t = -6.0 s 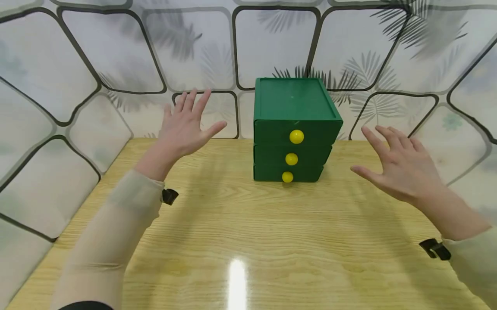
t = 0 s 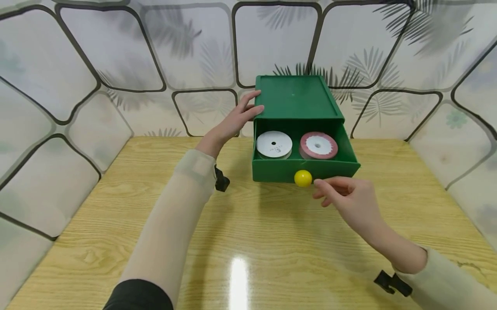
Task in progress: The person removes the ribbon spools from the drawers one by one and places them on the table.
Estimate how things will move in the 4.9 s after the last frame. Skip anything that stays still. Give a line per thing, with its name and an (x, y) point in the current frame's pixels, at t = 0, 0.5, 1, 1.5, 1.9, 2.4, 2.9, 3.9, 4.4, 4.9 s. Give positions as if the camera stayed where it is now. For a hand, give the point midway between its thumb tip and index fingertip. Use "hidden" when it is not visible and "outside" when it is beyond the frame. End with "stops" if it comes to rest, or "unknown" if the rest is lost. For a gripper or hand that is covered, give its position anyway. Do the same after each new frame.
right hand: (315, 185) (352, 176) (383, 148) (361, 117) (335, 107) (301, 112) (283, 127) (271, 140) (272, 146) (275, 146)

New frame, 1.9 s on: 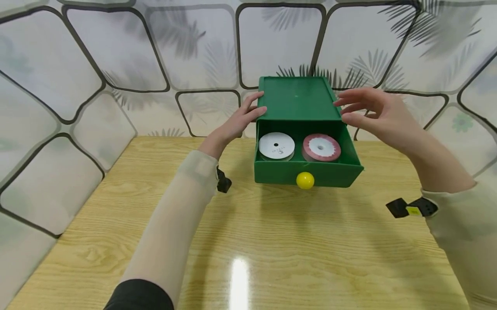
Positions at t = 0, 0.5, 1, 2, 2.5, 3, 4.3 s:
white ribbon spool: (276, 146) (276, 146) (276, 146) (276, 146) (276, 149) (278, 148) (318, 124)
right hand: (339, 108) (305, 114) (287, 128) (274, 141) (275, 147) (278, 147) (316, 124)

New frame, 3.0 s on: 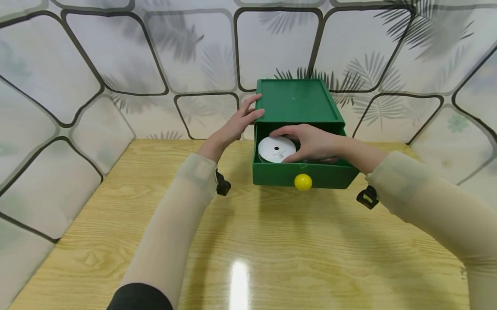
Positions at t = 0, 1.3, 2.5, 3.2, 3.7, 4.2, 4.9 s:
white ribbon spool: (276, 150) (315, 126) (387, 124) (385, 145) (373, 158) (362, 168) (358, 172)
right hand: (276, 149) (314, 127) (384, 124) (382, 143) (370, 157) (357, 166) (351, 169)

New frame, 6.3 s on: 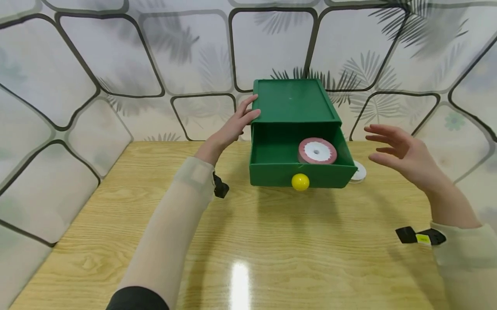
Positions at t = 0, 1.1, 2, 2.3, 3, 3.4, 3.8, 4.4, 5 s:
pink ribbon spool: (318, 152) (318, 152) (311, 152) (299, 151) (296, 151) (296, 151) (296, 151) (298, 149) (311, 142)
right hand: (369, 141) (315, 149) (307, 157) (295, 156) (296, 146) (294, 151) (294, 153) (297, 151) (310, 144)

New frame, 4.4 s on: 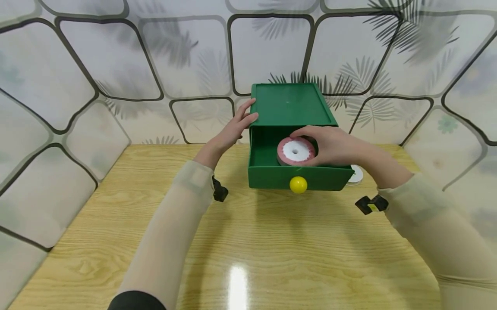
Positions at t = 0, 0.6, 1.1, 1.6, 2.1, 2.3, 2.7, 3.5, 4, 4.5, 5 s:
pink ribbon spool: (296, 152) (308, 145) (340, 134) (374, 138) (384, 155) (384, 160) (386, 165) (381, 172) (378, 173) stops
right hand: (295, 153) (307, 147) (337, 134) (372, 138) (381, 156) (382, 161) (384, 164) (379, 171) (375, 172) (379, 161) (375, 152)

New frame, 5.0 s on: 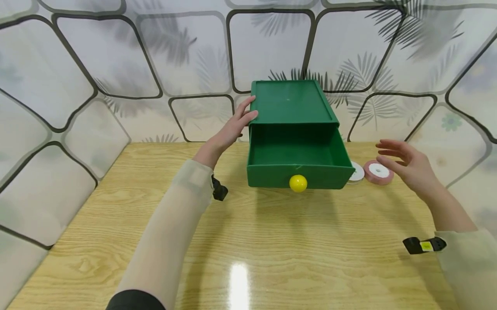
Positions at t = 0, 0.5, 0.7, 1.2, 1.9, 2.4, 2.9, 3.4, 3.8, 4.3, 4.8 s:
green top drawer with yellow knob: (298, 165) (298, 165) (298, 165) (298, 165) (298, 165) (299, 165) (298, 164) (297, 155) (296, 145) (294, 139) (293, 135)
right hand: (376, 150) (377, 155) (376, 167) (334, 197) (295, 198) (292, 189) (290, 187) (291, 173) (290, 160) (288, 147) (287, 142)

